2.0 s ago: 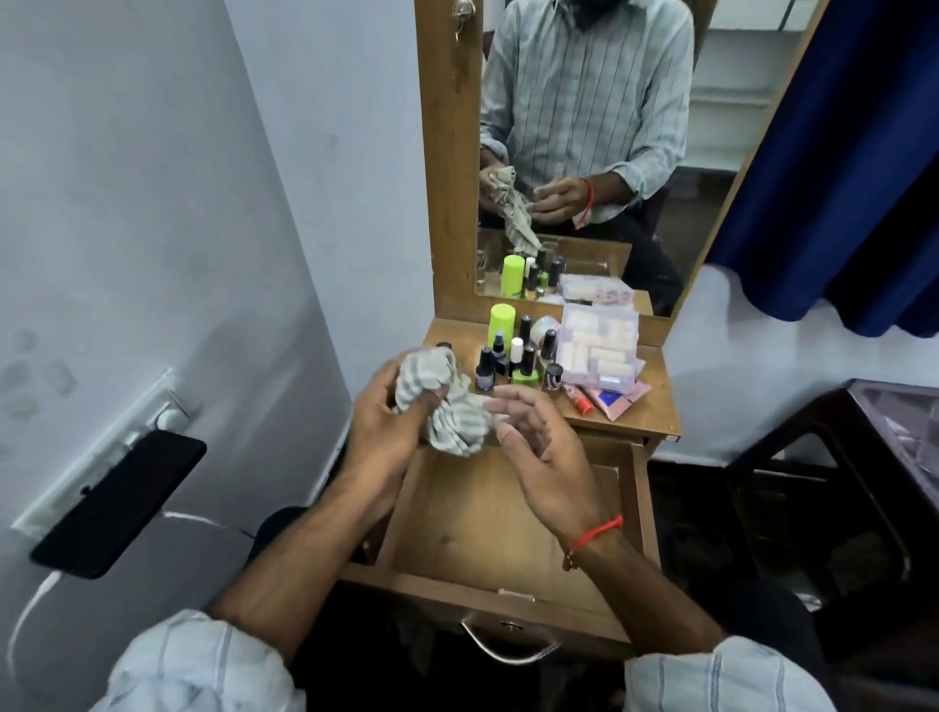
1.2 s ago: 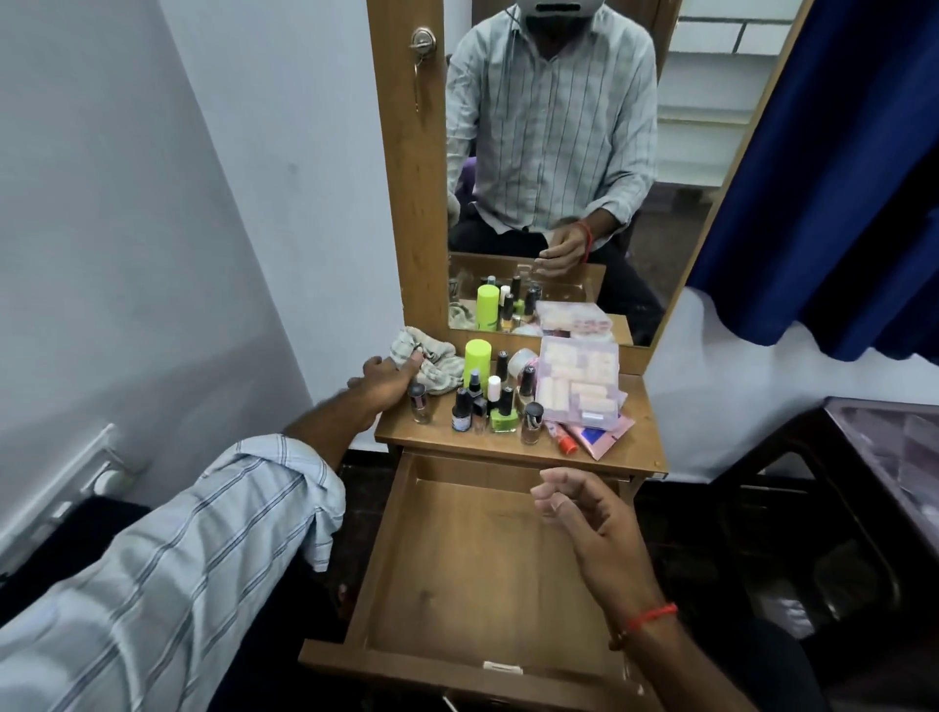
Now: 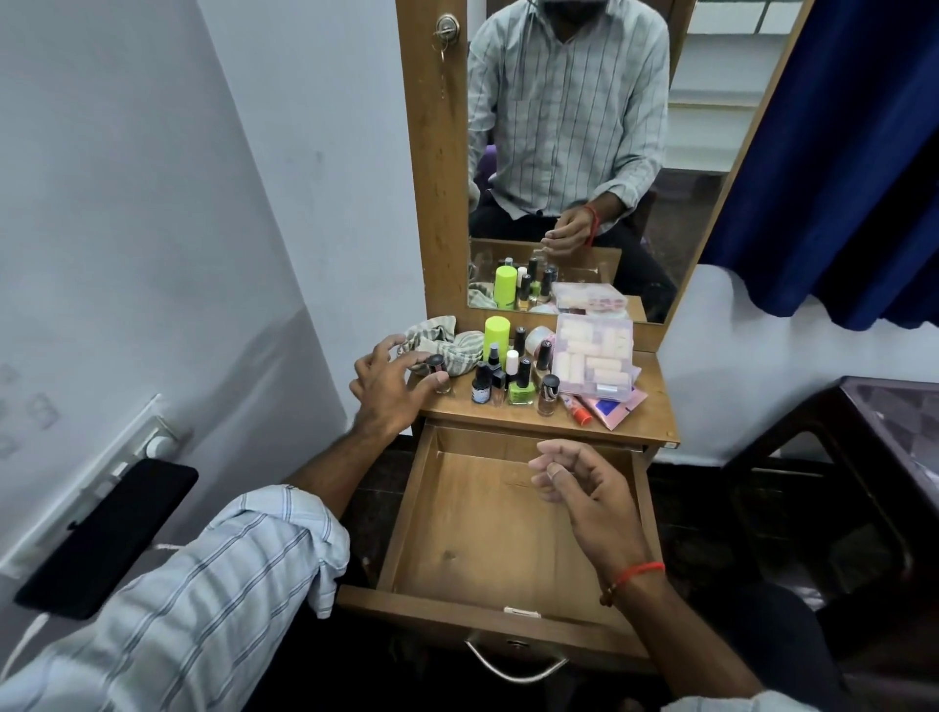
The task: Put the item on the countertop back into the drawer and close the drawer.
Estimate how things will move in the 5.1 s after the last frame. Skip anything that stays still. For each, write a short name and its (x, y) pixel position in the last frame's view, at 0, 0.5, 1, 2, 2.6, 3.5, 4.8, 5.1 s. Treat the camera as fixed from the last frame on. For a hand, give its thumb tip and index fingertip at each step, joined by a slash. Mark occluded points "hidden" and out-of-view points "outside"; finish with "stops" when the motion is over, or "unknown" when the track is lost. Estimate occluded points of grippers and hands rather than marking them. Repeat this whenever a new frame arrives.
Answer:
brown glitter nail polish: (439, 374) (449, 468) (454, 457) stops
blue-grey nail polish: (481, 385) (481, 385) (481, 385) (451, 383) (436, 480) (436, 496) stops
clear nail polish with black cap: (547, 393) (547, 393) (547, 393) (525, 407) (464, 487) stops
dark blue nail polish: (494, 367) (494, 367) (494, 367) (494, 367) (494, 367) (490, 359) (437, 484) (437, 484)
green nail polish: (521, 385) (521, 385) (521, 385) (521, 385) (521, 385) (521, 384) (457, 517) (457, 517)
left hand: (447, 377)/(432, 359) (461, 477)/(458, 455) (464, 463)/(453, 432) (457, 376)/(453, 369) (447, 478)/(444, 461) (496, 357)/(499, 345) (467, 437)/(465, 403) (516, 381)/(502, 366)
right hand: (552, 469)/(538, 449) (525, 478)/(512, 461) (564, 479)/(550, 462) (520, 408)/(528, 377) (462, 500)/(457, 475) (520, 371)/(522, 354) (521, 400)/(517, 392) (513, 353)/(507, 337)

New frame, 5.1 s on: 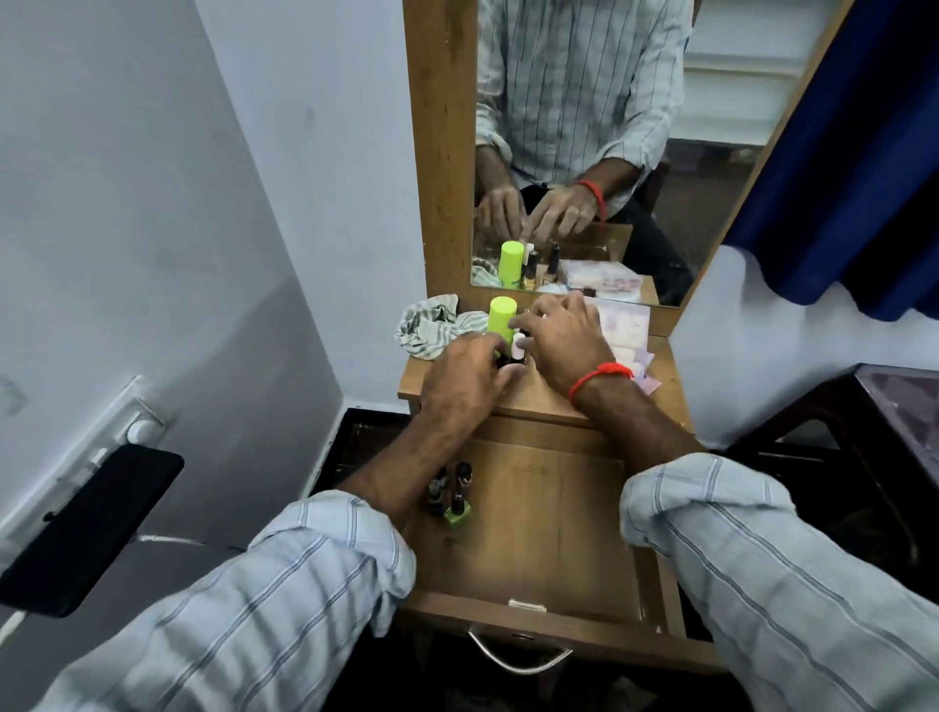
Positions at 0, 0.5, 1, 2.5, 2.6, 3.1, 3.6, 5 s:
small peach nail polish with black cap: (502, 363) (466, 426) hidden (479, 458) stops
nail polish with white cap: (518, 345) (512, 413) (492, 464) stops
lime green bottle: (502, 320) (502, 320) (502, 320) (467, 489) (454, 508) (423, 529) stops
nail polish with tall glossy dark cap: (553, 345) (553, 345) (553, 345) (522, 490) (506, 512) (462, 539) (455, 547) (455, 547)
amber nail polish: (528, 334) (528, 334) (528, 334) (528, 334) (528, 334) (528, 334) (528, 334) (497, 477)
left hand: (522, 367)/(507, 351) (473, 416)/(474, 408) (481, 449)/(484, 439) (471, 501)/(480, 456) (460, 522)/(469, 479) (437, 538)/(439, 496) (445, 433)/(457, 404) (506, 473)/(508, 456)
right hand: (520, 337)/(513, 319) (519, 403)/(515, 392) (496, 461)/(489, 454) (530, 489)/(529, 475) (514, 514)/(512, 501) (461, 536)/(465, 525) (503, 450)/(510, 441) (638, 311)/(641, 305)

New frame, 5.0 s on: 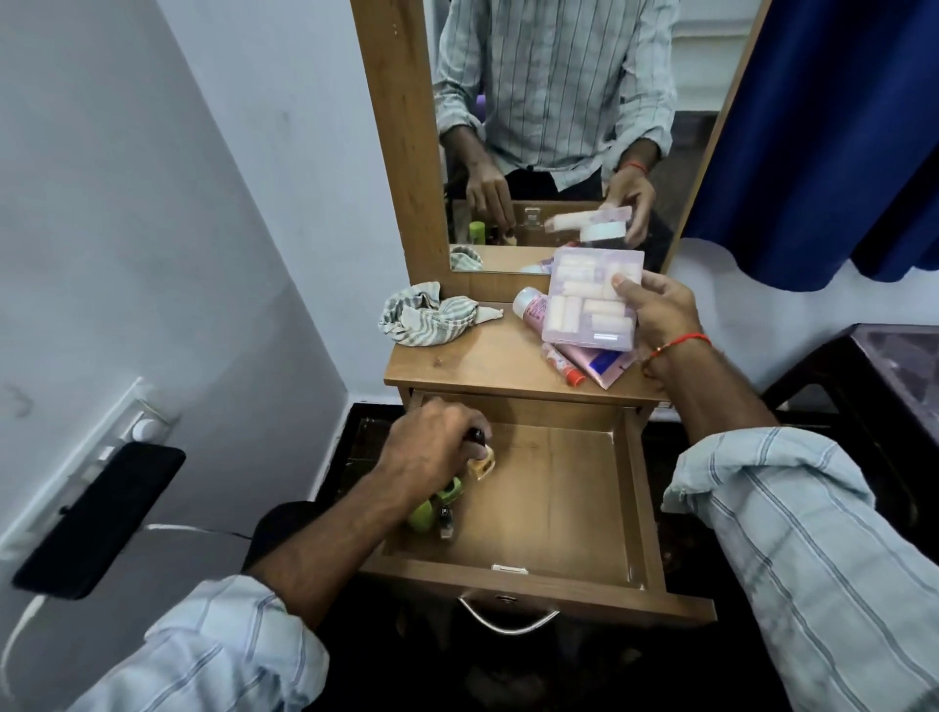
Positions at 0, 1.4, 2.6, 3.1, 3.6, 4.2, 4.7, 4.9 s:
amber nail polish: (478, 454) (476, 484) stops
clear plastic box: (593, 298) (539, 486) (569, 481) (574, 461) stops
round white jar: hidden (568, 433) hidden hidden (571, 543) (578, 541) stops
left hand: (488, 449)/(491, 433) (452, 462)/(453, 443) (447, 465)/(451, 454) (449, 462)/(454, 453) (451, 465)/(455, 456) stops
right hand: (610, 284)/(615, 278) (579, 431)/(585, 419) (530, 475)/(562, 438) (574, 496)/(546, 445) (572, 557)/(548, 518) (595, 553)/(552, 515) (589, 548)/(560, 518) (566, 412)/(566, 404)

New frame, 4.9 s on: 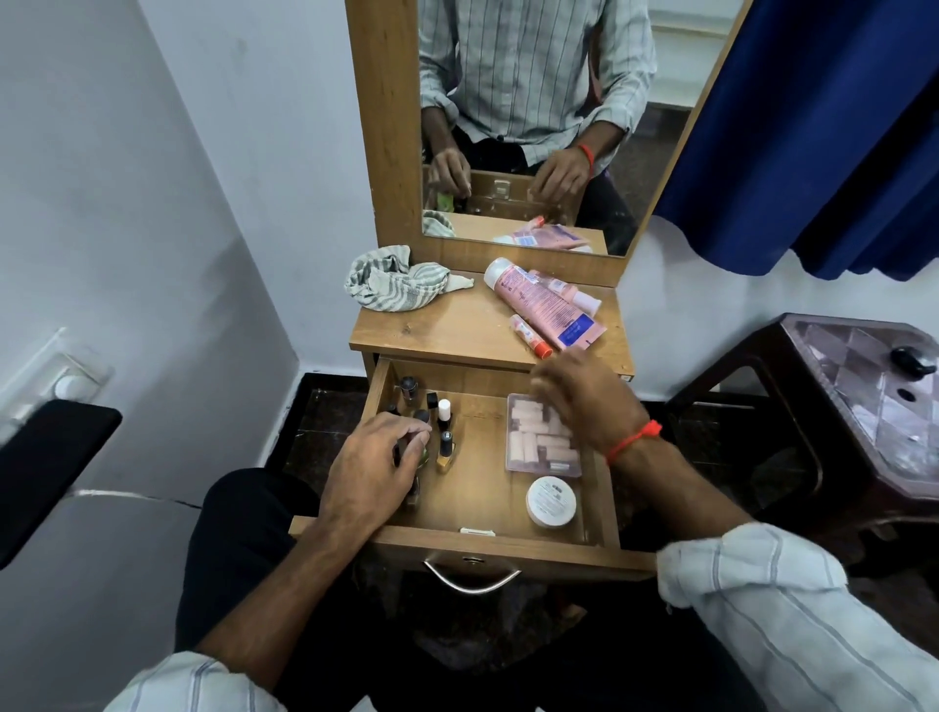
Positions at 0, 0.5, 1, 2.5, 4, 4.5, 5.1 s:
large pink tube: (544, 305) (528, 300) (546, 247) (469, 444) stops
small tube with red cap: (531, 336) (531, 336) (531, 336) (525, 331) (427, 522) stops
small pink bottle: (568, 294) (568, 294) (568, 294) (568, 294) (557, 290) (506, 509) (512, 525)
left hand: (421, 434)/(427, 427) (416, 431)/(422, 424) (417, 429)/(423, 424) (423, 435)/(428, 420) (434, 451)/(446, 421) stops
right hand: (538, 380)/(537, 373) (521, 312)/(546, 277) (535, 282)/(566, 239) (525, 338)/(536, 327) (565, 309)/(572, 285) (521, 510)/(526, 505) (530, 512)/(523, 505)

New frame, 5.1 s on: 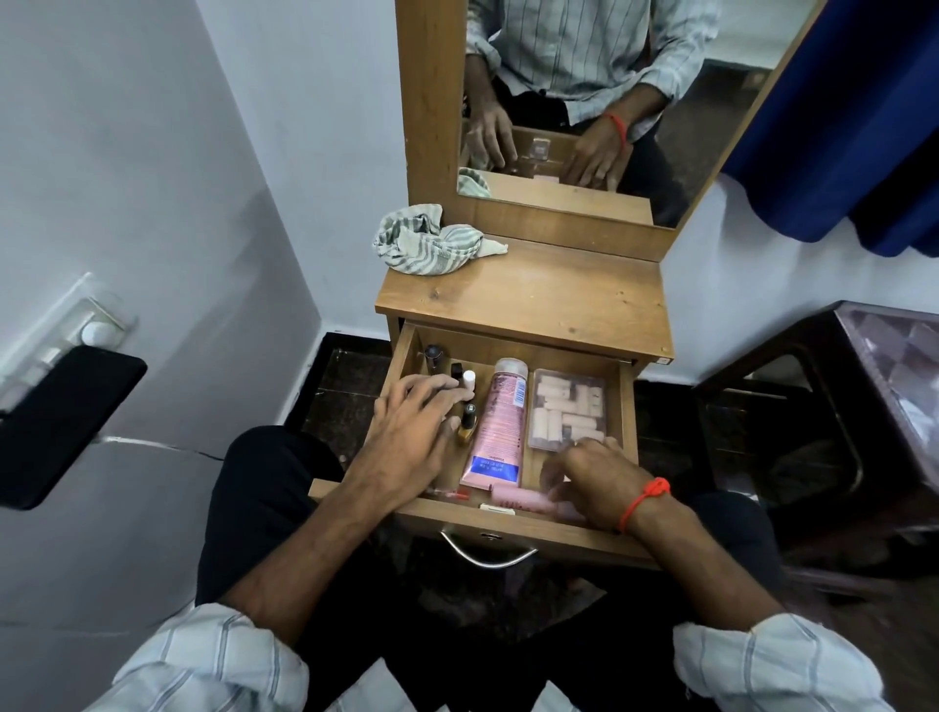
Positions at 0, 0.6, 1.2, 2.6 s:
wooden drawer: (502, 437) (502, 437) (514, 385) (518, 355)
small pink bottle: (531, 502) (519, 476) hidden hidden
left hand: (452, 421)/(467, 389) (444, 399)/(465, 376) (476, 473)/(447, 387) (474, 432)/(466, 349)
right hand: (551, 491)/(544, 483) (501, 511)/(493, 470) (531, 451)/(521, 398) (529, 431)/(527, 362)

